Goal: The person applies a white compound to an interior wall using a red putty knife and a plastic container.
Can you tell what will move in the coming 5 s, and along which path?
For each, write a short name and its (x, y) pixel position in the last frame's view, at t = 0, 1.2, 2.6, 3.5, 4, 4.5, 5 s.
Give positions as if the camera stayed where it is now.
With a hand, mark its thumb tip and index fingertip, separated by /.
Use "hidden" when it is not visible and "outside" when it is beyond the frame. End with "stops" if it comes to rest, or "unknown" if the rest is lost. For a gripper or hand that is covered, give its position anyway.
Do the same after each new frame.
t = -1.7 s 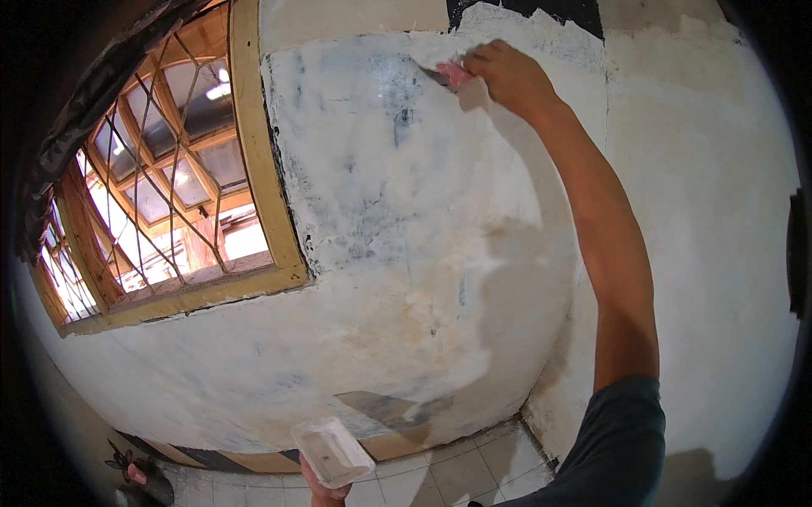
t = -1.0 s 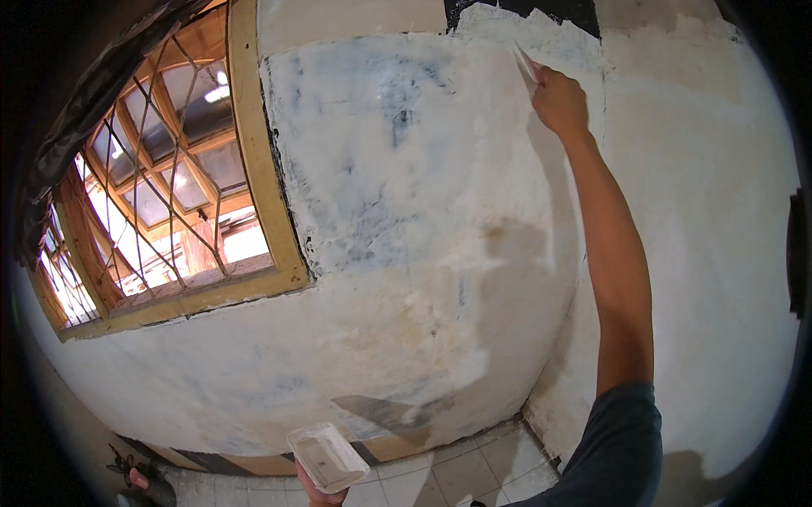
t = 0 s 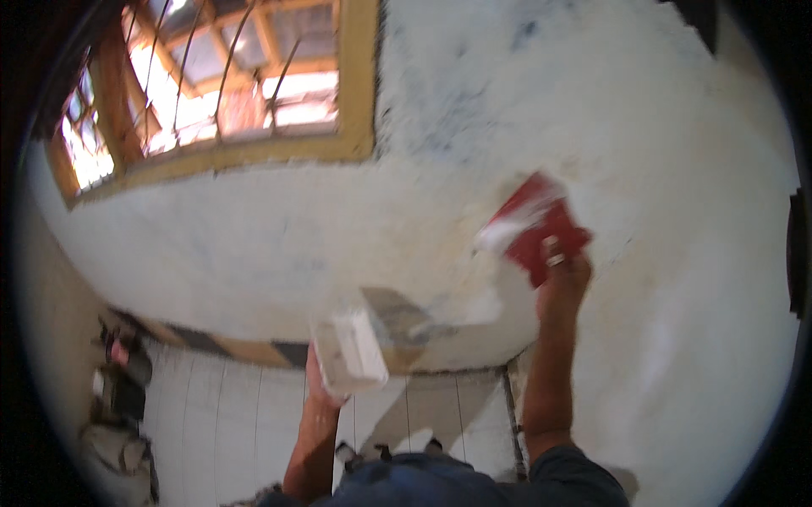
red putty knife: (533, 228) (396, 341) (589, 47) outside (550, 80) outside (529, 80)
white plastic container: (349, 351) (364, 348) (349, 349) (315, 350) (312, 353) (316, 348) (323, 348)
left hand: (317, 337)/(345, 323) (336, 327)/(362, 322) (315, 338)/(341, 324) (284, 346)/(305, 330) (312, 359)/(307, 336) (285, 339)/(308, 323) (287, 341)/(311, 324)
right hand: (553, 238)/(548, 228) (401, 340)/(403, 331) (601, 69)/(598, 47) outside (561, 97)/(560, 74) outside (533, 95)/(522, 61)

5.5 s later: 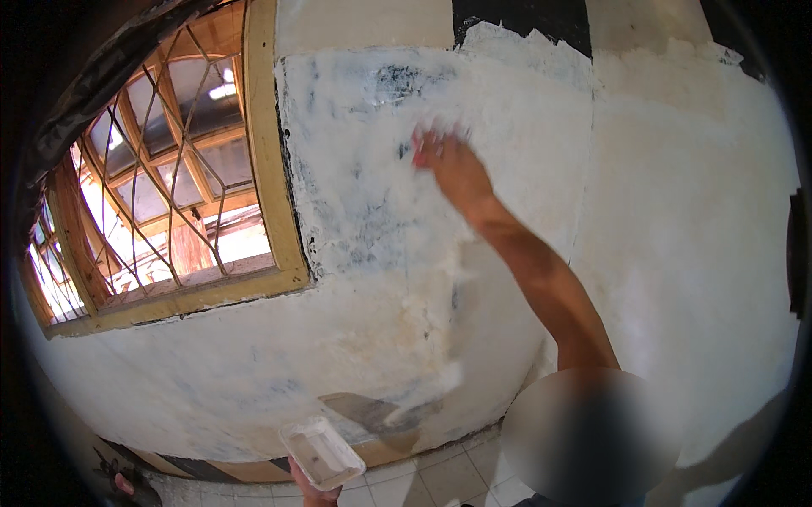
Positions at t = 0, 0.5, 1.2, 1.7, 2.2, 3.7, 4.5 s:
red putty knife: (436, 143) (448, 54) (510, 109) (443, 221) (490, 196) (450, 259) (455, 103)
white plastic container: (322, 451) (328, 450) (324, 461) (330, 465) (335, 460) (347, 461) (339, 459)
left hand: (288, 452)/(305, 434) (294, 448)/(313, 431) (289, 458)/(311, 440) (298, 462)/(317, 448) (302, 454)/(323, 438) (315, 458)/(335, 442) (310, 458)/(328, 440)
right hand: (437, 160)/(431, 139) (466, 92)/(453, 68) (517, 135)/(513, 108) (447, 232)/(437, 209) (489, 220)/(485, 195) (446, 274)/(439, 254) (469, 110)/(464, 94)

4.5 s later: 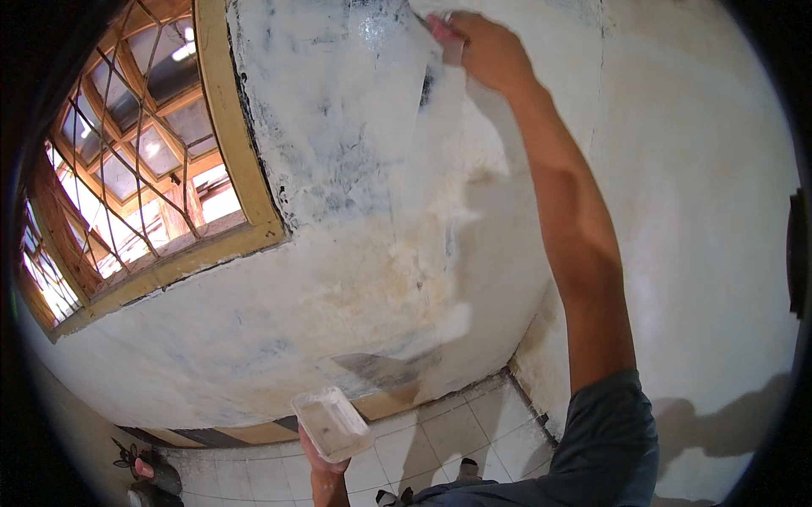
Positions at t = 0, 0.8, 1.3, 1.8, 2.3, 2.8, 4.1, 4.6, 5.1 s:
red putty knife: (439, 28) (461, 164) (495, 112) (434, 122) (546, 114) (427, 26) (538, 50) (432, 190) (504, 74)
white plastic container: (331, 423) (328, 423) (324, 429) (315, 434) (321, 430) (312, 436) stops
left hand: (301, 423)/(320, 403) (297, 422)/(316, 403) (291, 426)/(312, 408) (284, 431)/(304, 415) (289, 427)/(309, 410) (282, 434)/(300, 417) (287, 428)/(307, 410) (288, 434)/(306, 416) (286, 433)/(304, 416)
right hand: (455, 35)/(449, 19) (466, 179)/(448, 158) (484, 133)/(495, 111) (433, 152)/(417, 122) (535, 135)/(545, 107) (445, 56)/(442, 35) (528, 67)/(536, 41) (423, 218)/(412, 194) (508, 106)/(498, 82)

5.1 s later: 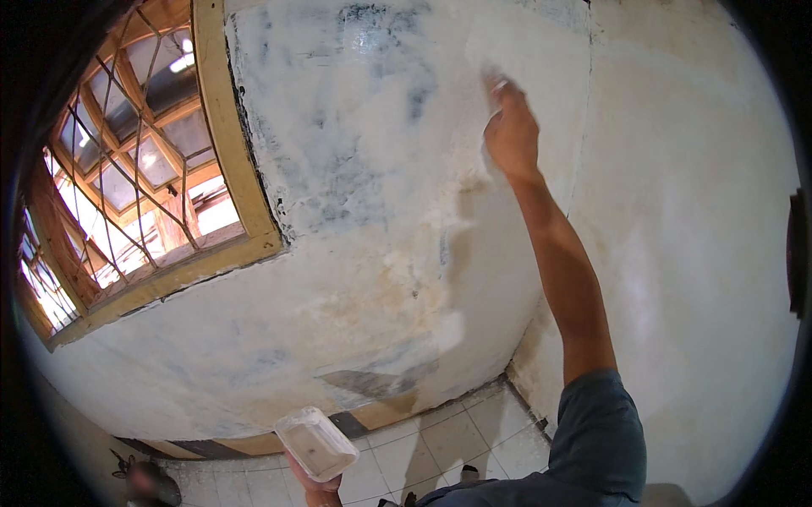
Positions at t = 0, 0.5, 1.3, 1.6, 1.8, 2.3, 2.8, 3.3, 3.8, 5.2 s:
red putty knife: (495, 85) (325, 175) (397, 154) (313, 260) (344, 207) (480, 195) (297, 284) (425, 241) (305, 190) (424, 64)
white plastic container: (316, 444) (310, 441) (304, 447) (299, 452) (301, 450) (304, 452) (282, 470) (289, 462) (295, 452) (293, 440)
left hand: (286, 442)/(304, 425) (279, 442)/(297, 425) (275, 447)/(292, 430) (272, 451)/(288, 434) (273, 450)/(288, 432) (275, 452)/(291, 434) (257, 472)/(268, 454) (264, 466)/(277, 449) (270, 455)/(284, 440) (266, 446)/(284, 430)
right hand: (499, 116)/(488, 93) (307, 189)/(319, 159) (395, 175)/(400, 152) (311, 281)/(307, 252) (345, 255)/(334, 227) (468, 224)/(476, 203) (296, 300)/(283, 283) (413, 249)/(423, 240) (316, 207)/(315, 194) (437, 72)/(423, 61)

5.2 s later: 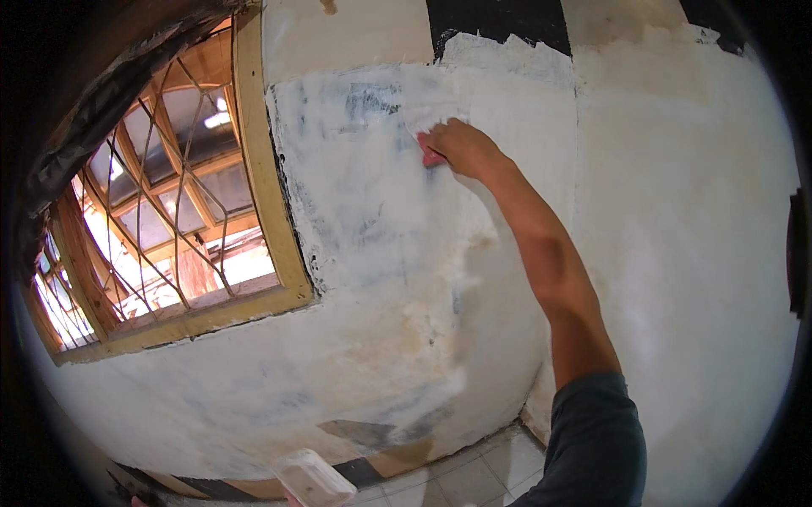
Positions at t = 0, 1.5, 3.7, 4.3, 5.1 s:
red putty knife: (434, 137) (256, 119) (393, 321) (444, 170) (389, 212)
white plastic container: (313, 479) (300, 491) (320, 493) (322, 479) (307, 491)
left hand: (285, 483)/(304, 469) (275, 501)/(291, 484) (292, 498)/(304, 479) (292, 483)/(311, 466) (334, 502)/(294, 484)
right hand: (445, 144)/(433, 134) (269, 134)/(264, 114) (396, 341)/(386, 335) (459, 182)/(446, 174) (397, 225)/(380, 215)

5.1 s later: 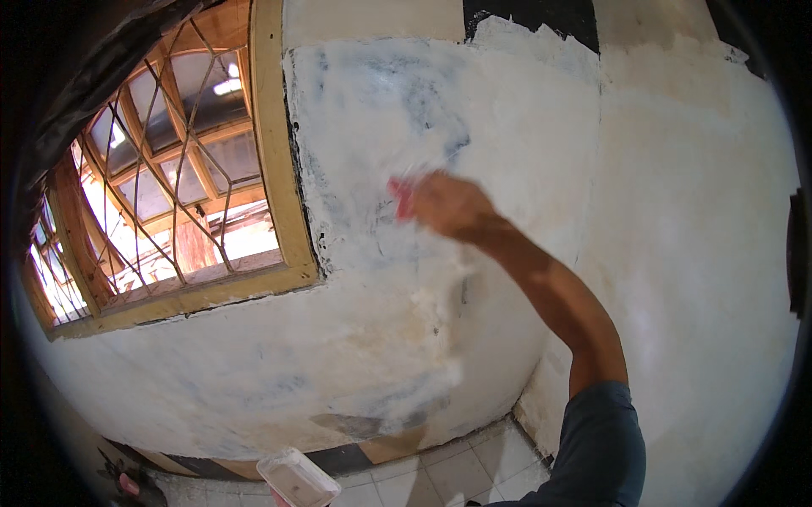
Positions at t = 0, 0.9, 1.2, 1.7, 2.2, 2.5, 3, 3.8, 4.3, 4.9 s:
red putty knife: (407, 193) (547, 132) (366, 232) (481, 231) (458, 107) (408, 210) (374, 194) (537, 159) (499, 136) (455, 244)
left hand: (326, 492)/(285, 471) (269, 481)/(287, 464) (271, 478)/(288, 461) (275, 479)/(292, 462) (267, 487)/(287, 469) (306, 488)/(281, 470) (297, 479)/(300, 463) (306, 485)/(300, 468) (277, 481)/(295, 464) (285, 475)/(302, 459)
right hand: (415, 207)/(398, 194) (532, 136)/(542, 127) (374, 247)/(367, 232) (479, 242)/(471, 230) (442, 125)/(446, 105) (408, 224)/(395, 216) (384, 211)/(374, 193) (527, 166)/(537, 155) (498, 151)/(498, 135) (457, 258)/(446, 248)

